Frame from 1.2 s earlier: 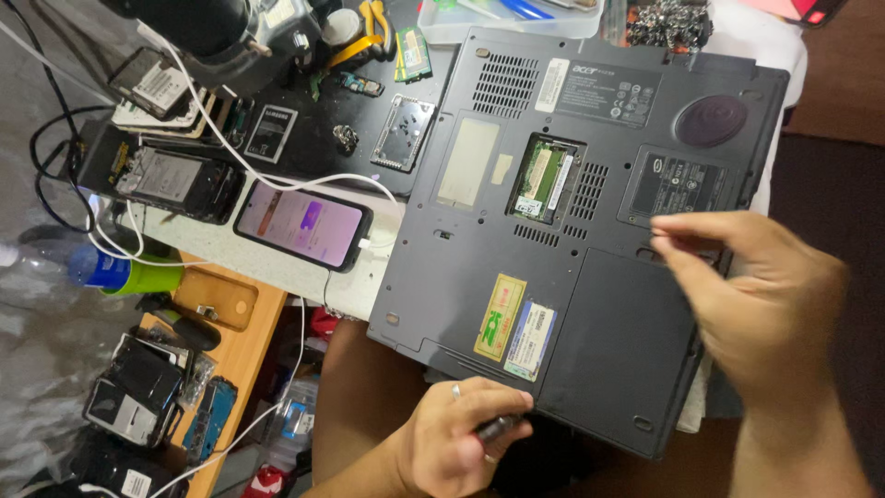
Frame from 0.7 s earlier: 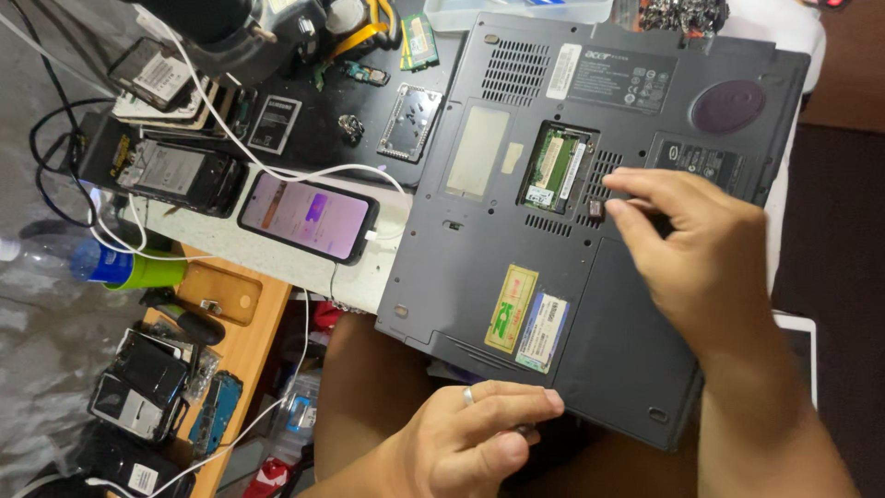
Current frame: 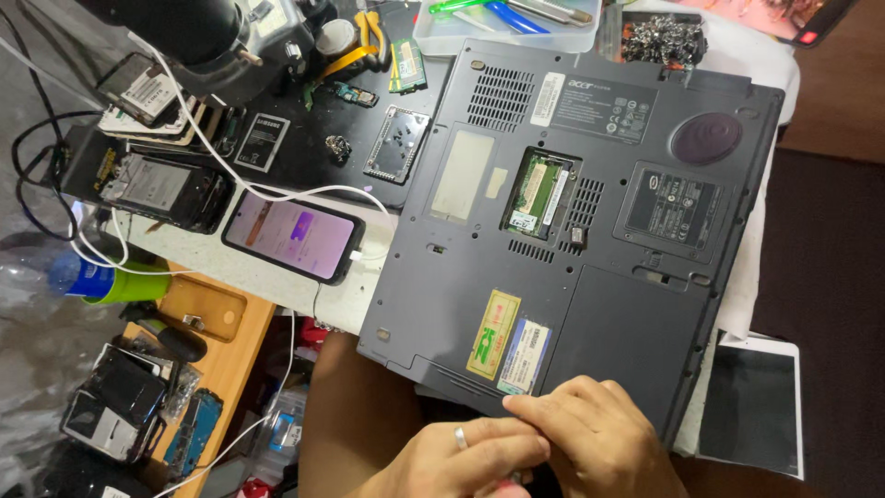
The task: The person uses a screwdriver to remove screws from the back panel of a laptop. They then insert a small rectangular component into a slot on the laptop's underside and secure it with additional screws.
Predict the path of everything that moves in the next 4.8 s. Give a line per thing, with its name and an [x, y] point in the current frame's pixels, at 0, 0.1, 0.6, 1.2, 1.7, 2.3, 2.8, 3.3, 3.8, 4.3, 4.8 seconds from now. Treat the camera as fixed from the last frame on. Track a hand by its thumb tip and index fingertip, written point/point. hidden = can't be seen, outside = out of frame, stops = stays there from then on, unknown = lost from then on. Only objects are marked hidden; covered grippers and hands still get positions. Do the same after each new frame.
left hand: outside/[533, 454] [522, 486]/[541, 453] outside/[539, 453] outside/[537, 448] outside/[555, 475] [537, 493]/[546, 463] outside/[512, 490] [536, 482]/[512, 464] [544, 452]/[538, 452] [553, 440]/[542, 433] outside/[560, 493]
right hand: [531, 431]/[521, 397] [532, 433]/[522, 394] [535, 424]/[514, 381] [535, 432]/[522, 394] [538, 452]/[530, 429] [530, 447]/[530, 429] [536, 437]/[523, 416] [532, 431]/[537, 416] [535, 434]/[530, 416] [531, 432]/[524, 418] [551, 429]/[538, 405]

